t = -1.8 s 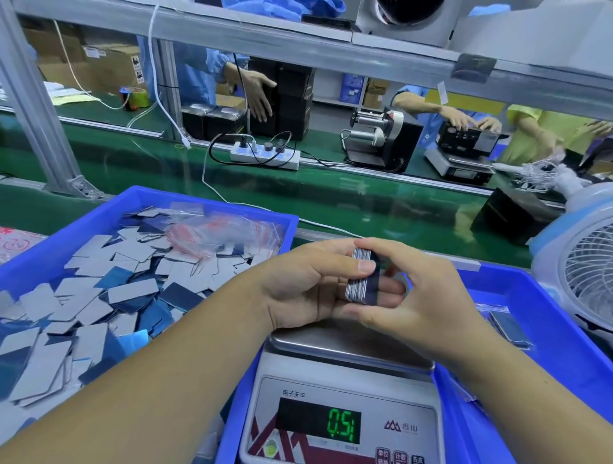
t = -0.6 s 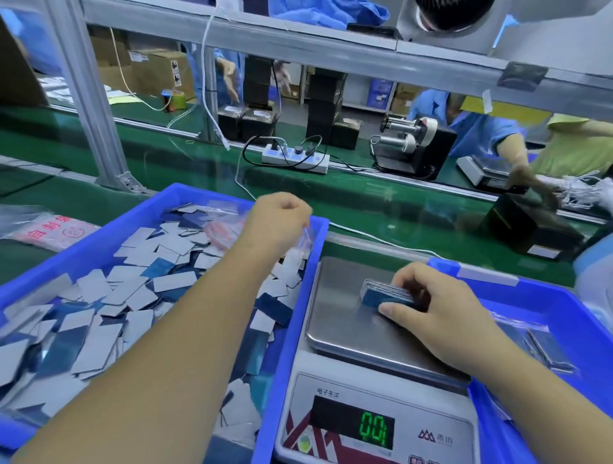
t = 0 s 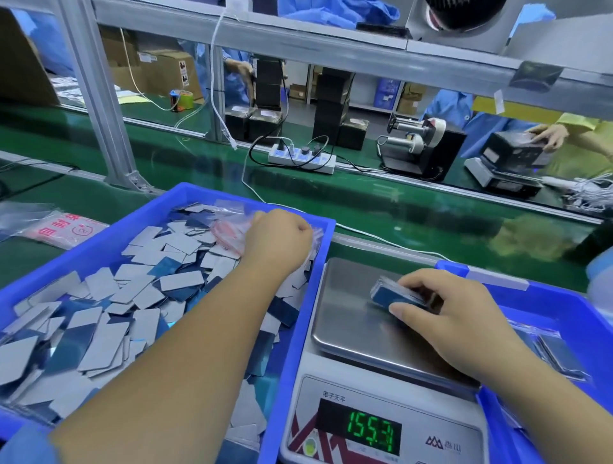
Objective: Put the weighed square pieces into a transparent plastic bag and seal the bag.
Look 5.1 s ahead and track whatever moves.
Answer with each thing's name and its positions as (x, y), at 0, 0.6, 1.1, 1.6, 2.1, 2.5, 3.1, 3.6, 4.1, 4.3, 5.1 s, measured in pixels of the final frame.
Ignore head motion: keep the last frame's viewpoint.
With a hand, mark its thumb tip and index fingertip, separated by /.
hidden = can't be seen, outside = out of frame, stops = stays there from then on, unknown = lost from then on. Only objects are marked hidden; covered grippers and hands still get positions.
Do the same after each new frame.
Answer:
stack of blue and white metal plates: (397, 296) (435, 255) (464, 243) (438, 253) (434, 254) (402, 300) (417, 271) (420, 266) (416, 243) (413, 242) (424, 248)
small transparent zip bag: (312, 241) (391, 251) (413, 240) (389, 236) (372, 219) (365, 232) (369, 235) (376, 229) (385, 224) (387, 226) (416, 240)
left hand: (295, 231)/(306, 246) (400, 246)/(410, 239) (394, 216)/(379, 248) (407, 266)/(412, 267) (394, 242)/(382, 256) (381, 255)/(384, 256) (402, 226)/(387, 251) (414, 254)/(422, 249) (407, 246)/(409, 234) (412, 249)/(414, 236) (432, 269)/(434, 242)
right hand: (390, 309)/(393, 303) (437, 262)/(417, 252) (462, 250)/(450, 238) (439, 262)/(424, 247) (429, 263)/(424, 248) (389, 311)/(393, 300) (412, 280)/(405, 263) (407, 274)/(407, 257) (425, 271)/(435, 251) (429, 263)/(436, 260) (453, 248)/(455, 251)

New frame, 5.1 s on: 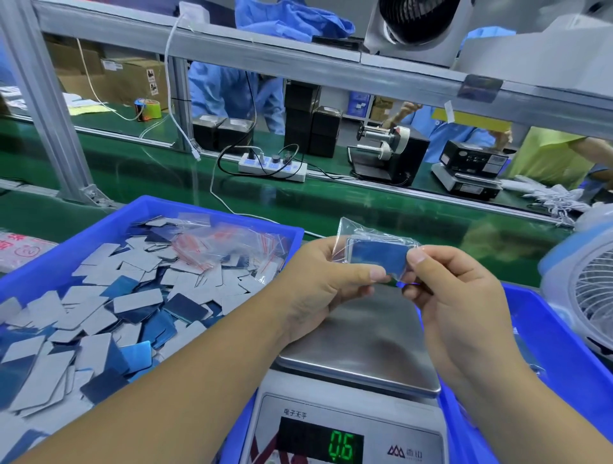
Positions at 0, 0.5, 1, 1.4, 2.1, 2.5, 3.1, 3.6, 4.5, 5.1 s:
stack of blue and white metal plates: (379, 256) (376, 252) (365, 287) (362, 295) (366, 298) (367, 309) (360, 310) (364, 320) (366, 317) (368, 315)
small transparent zip bag: (372, 249) (372, 251) (368, 278) (364, 284) (368, 288) (368, 298) (361, 300) (365, 309) stops
left hand: (387, 277)/(388, 250) (388, 270)/(385, 261) (379, 284)/(381, 271) (369, 293)/(371, 274) (364, 268)/(359, 266) (372, 277)/(370, 276) (375, 279)/(374, 279) (365, 283)/(362, 285) (333, 244)/(329, 261) (341, 254)/(338, 269)
right hand: (407, 255)/(407, 259) (401, 263)/(405, 260) (387, 271)/(400, 244) (383, 274)/(390, 254) (384, 272)/(395, 263) (377, 276)/(390, 267) (373, 285)/(395, 271) (376, 287)/(395, 275) (368, 297)/(370, 303) (338, 321)/(358, 298)

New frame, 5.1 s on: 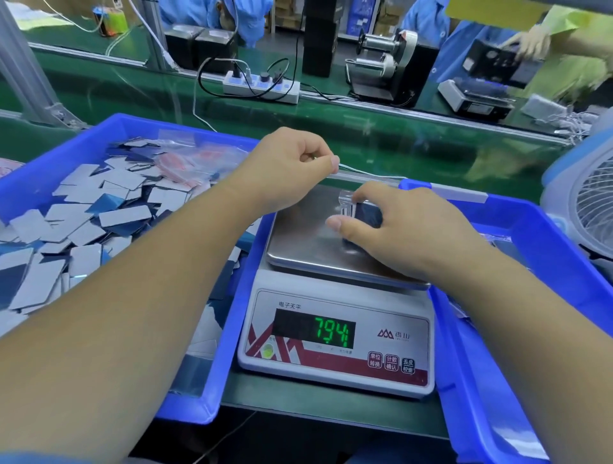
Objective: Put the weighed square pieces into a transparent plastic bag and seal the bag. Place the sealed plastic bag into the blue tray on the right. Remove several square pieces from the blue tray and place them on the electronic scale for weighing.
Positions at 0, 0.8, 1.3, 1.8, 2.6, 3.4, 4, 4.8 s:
stack of blue and white metal plates: (362, 216) (459, 253) hidden hidden hidden hidden hidden hidden
small transparent zip bag: (358, 212) (458, 250) hidden hidden hidden hidden hidden hidden
second bunch of blue and white metal plates: hidden hidden hidden hidden hidden (202, 217) (343, 211) (334, 221)
left hand: (335, 157)/(331, 174) (352, 170)/(349, 186) (232, 146)/(239, 147) (222, 266)/(221, 219) (223, 277)/(222, 223) (204, 212)/(228, 141) (347, 202)/(354, 188) (239, 239)/(247, 203)
right hand: (330, 220)/(353, 204) (471, 225)/(469, 238) (315, 230)/(337, 234) (307, 221)/(316, 233) (309, 220)/(311, 233) (318, 213)/(316, 225) (383, 178)/(376, 192) (372, 189)/(364, 205)

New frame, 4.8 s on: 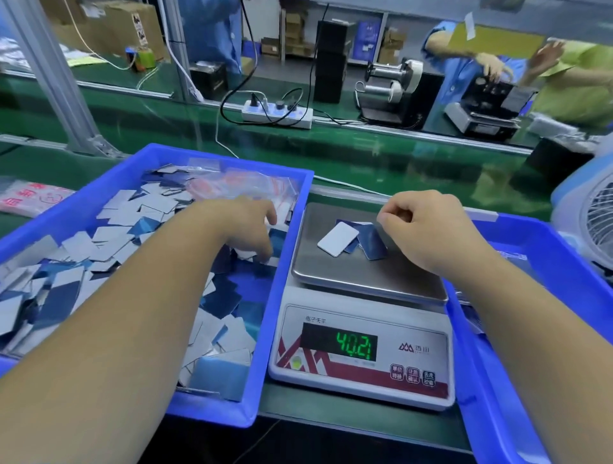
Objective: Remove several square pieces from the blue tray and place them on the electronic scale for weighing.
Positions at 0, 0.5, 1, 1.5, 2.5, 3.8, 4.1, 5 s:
left hand: (264, 258)/(270, 224) (270, 248)/(275, 219) (271, 233)/(273, 212) (311, 172)/(310, 144) (289, 189)/(304, 185) (256, 263)/(251, 251) (307, 184)/(305, 169) (280, 194)/(279, 192)
right hand: (389, 211)/(381, 225) (380, 216)/(376, 231) (380, 216)/(376, 231) (402, 198)/(396, 213) (401, 205)/(398, 220) (394, 211)/(390, 227) (400, 205)/(396, 222) (400, 205)/(396, 221)

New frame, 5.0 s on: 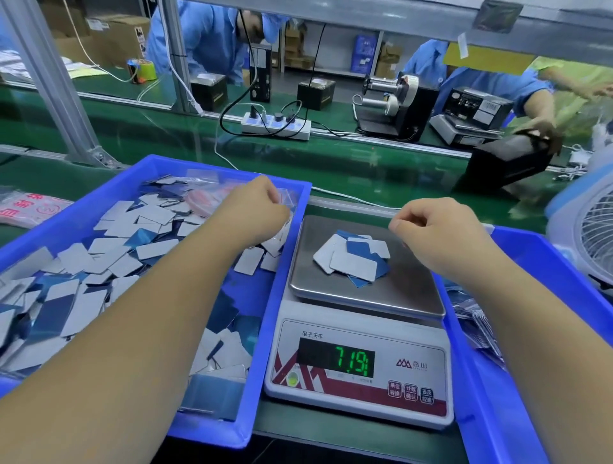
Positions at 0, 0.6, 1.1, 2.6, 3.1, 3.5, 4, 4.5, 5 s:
second bunch of blue and white metal plates: (351, 257) (351, 257) (351, 257) (356, 258) (361, 257) (371, 230) (376, 234) (376, 233) (371, 235)
left hand: (278, 207)/(277, 205) (287, 234)/(281, 232) (321, 198)/(333, 198) (355, 279)/(333, 241) (356, 275)/(339, 245) (357, 252)/(360, 212) (348, 240)/(384, 200) (359, 245)/(385, 199) (349, 229)/(380, 191)
right hand: (397, 219)/(393, 234) (395, 221)/(392, 236) (403, 216)/(397, 231) (359, 273)/(371, 244) (363, 276)/(376, 248) (363, 254)/(384, 219) (363, 249)/(372, 201) (359, 253)/(368, 201) (360, 253)/(369, 182)

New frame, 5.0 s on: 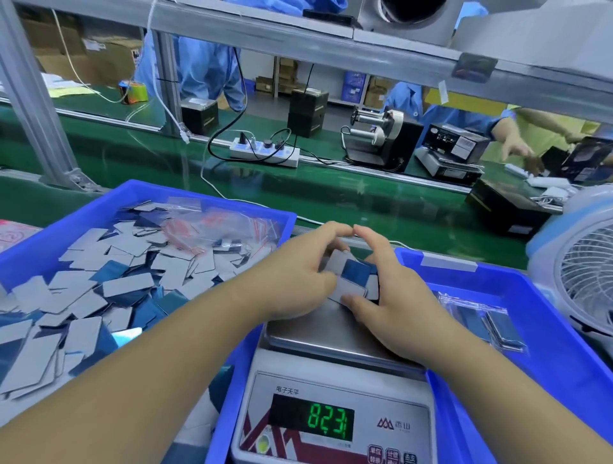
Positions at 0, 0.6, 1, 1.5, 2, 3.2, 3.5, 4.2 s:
second bunch of blue and white metal plates: (352, 277) (339, 279) (340, 283) (350, 281) (358, 292) (347, 279) (344, 281) (364, 283)
left hand: (330, 271)/(363, 232) (301, 263)/(296, 258) (314, 282)/(308, 282) (338, 295)/(356, 269) (352, 297)/(357, 282) (326, 283)/(333, 271) (330, 286)/(337, 275) (346, 314)/(361, 255)
right hand: (341, 295)/(351, 223) (341, 290)/(333, 256) (341, 291)/(332, 260) (340, 293)/(337, 260) (359, 275)/(350, 268) (365, 281)/(376, 281) (347, 296)/(367, 286) (349, 294)/(348, 275)

